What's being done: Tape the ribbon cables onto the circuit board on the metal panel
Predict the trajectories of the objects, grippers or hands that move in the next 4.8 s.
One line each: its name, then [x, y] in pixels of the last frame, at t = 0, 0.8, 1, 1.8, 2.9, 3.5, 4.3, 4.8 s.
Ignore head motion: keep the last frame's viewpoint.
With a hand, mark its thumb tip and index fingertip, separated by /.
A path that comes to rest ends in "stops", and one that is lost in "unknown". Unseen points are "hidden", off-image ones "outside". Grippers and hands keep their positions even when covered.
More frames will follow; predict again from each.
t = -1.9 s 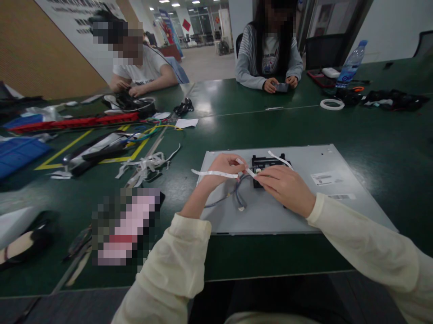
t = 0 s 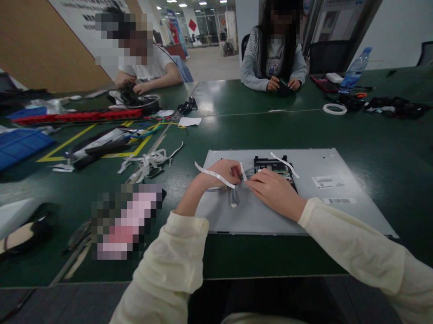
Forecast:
long white tape strip: [215, 175] [217, 175] [221, 178] [235, 187] [294, 193] stops
left hand: [236, 181]/[240, 178] [240, 176]/[243, 173] [239, 171]/[243, 170] [251, 157]/[252, 147] [289, 191]/[282, 199] [286, 193]/[287, 189] stops
right hand: [252, 188]/[247, 186] [252, 192]/[246, 191] [250, 196]/[242, 192] [261, 188]/[257, 170] [303, 186]/[303, 179] [302, 188]/[298, 179] [301, 191]/[297, 183] [306, 186]/[303, 181]

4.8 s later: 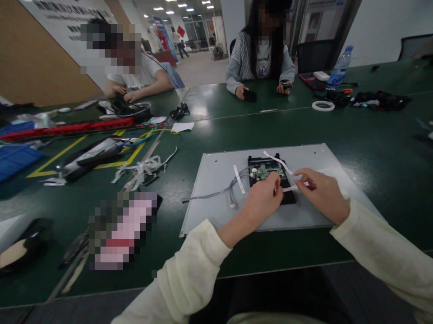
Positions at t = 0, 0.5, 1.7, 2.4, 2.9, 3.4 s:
long white tape strip: [290, 188] [293, 185] [309, 166] [294, 175] [291, 187] [290, 188]
left hand: [278, 190]/[281, 188] [282, 186]/[283, 182] [293, 201]/[282, 199] [266, 169]/[277, 186] [284, 186]/[282, 195] [282, 188]/[277, 192]
right hand: [298, 182]/[295, 177] [302, 179]/[299, 174] [325, 158]/[322, 157] [310, 168]/[307, 165] [297, 181]/[296, 175] [297, 182]/[294, 178]

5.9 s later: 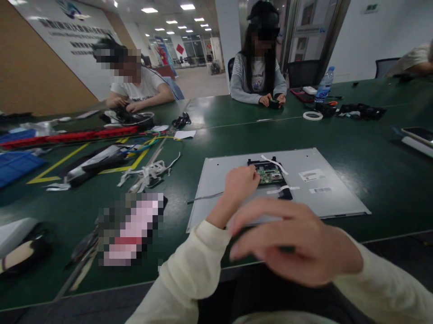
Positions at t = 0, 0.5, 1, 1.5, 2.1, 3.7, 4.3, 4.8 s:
gray metal panel: [273, 188] [279, 187] [295, 170] [327, 162] [354, 162] [360, 158] stops
circuit board in black bracket with cables: [267, 174] [267, 174] [283, 157] [314, 149] [347, 150] hidden hidden [346, 126]
long white tape strip: [283, 188] [283, 188] [283, 188] [283, 188] hidden hidden hidden [335, 136]
left hand: [254, 174]/[251, 177] [218, 160]/[216, 165] [221, 160]/[219, 166] [226, 162]/[225, 169] [228, 164]/[226, 171] [229, 165]/[227, 171] stops

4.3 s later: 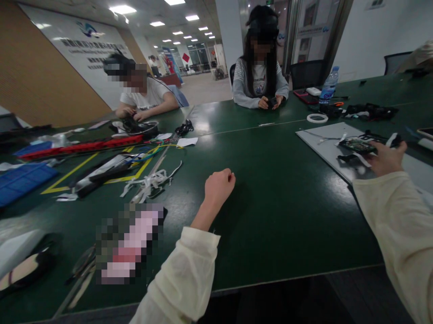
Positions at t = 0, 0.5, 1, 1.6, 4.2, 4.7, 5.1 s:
circuit board in black bracket with cables: hidden [355, 129] [304, 145] [260, 183] stops
long white tape strip: hidden [343, 141] hidden hidden [220, 197] stops
left hand: [232, 175]/[230, 181] [233, 175]/[231, 181] [233, 173]/[230, 179] [246, 176]/[243, 167] [245, 176]/[242, 170] stops

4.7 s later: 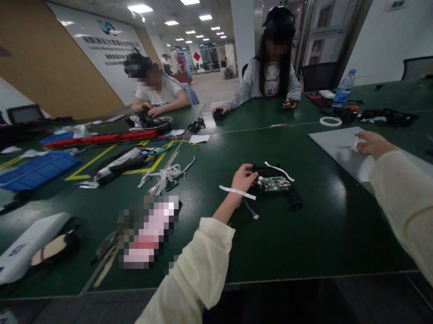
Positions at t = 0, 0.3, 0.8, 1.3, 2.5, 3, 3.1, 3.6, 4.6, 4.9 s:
gray metal panel: [379, 167] [379, 167] [379, 167] [379, 167] [390, 173] [392, 172] [390, 172] [359, 172] [303, 192] [301, 192]
circuit board in black bracket with cables: [274, 183] [274, 183] [274, 185] [276, 181] [273, 181] [271, 177] [270, 176] [263, 166] [266, 170] [269, 173]
short white tape strip: hidden hidden [240, 167] [236, 179] [246, 182] [243, 179] [241, 179] [229, 172] [233, 173] [240, 177]
long white tape strip: [237, 191] [238, 191] [237, 191] [236, 190] [237, 191] [234, 188] [232, 187] [222, 183] [226, 184] [231, 187]
left hand: [257, 174]/[255, 168] [257, 174]/[255, 168] [256, 176]/[256, 172] [251, 174]/[253, 167] [264, 176]/[254, 164] [263, 176]/[252, 163] [261, 174]/[251, 162] [251, 166]/[241, 155] [256, 167]/[246, 155] [261, 172]/[251, 159]

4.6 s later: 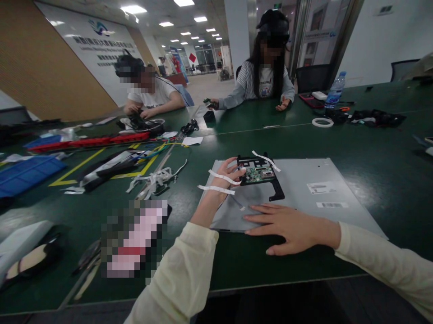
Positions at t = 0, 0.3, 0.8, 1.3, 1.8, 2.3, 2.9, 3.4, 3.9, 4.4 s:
gray metal panel: [292, 196] [291, 195] [289, 195] [284, 196] [278, 196] [273, 196] stops
circuit board in black bracket with cables: [257, 173] [261, 176] [264, 181] [265, 182] [261, 182] [267, 182] stops
short white tape strip: [224, 177] [231, 181] [234, 186] [227, 191] [231, 192] [235, 192] [237, 192] [238, 193] [237, 194] [241, 192]
long white tape strip: [216, 188] [223, 191] [221, 193] [213, 191] [216, 192] [222, 194] [225, 194] [224, 195] [222, 196] [229, 198]
left hand: [247, 171]/[238, 158] [252, 175]/[244, 162] [250, 176]/[247, 166] [247, 199]/[247, 167] [247, 198]/[245, 165] [255, 197]/[252, 162] [257, 197]/[253, 164] [256, 197]/[255, 165] [253, 198]/[254, 165] [264, 189]/[264, 163]
right hand: [273, 258]/[248, 234] [274, 265]/[246, 236] [273, 260]/[250, 239] [297, 176]/[299, 162] unknown

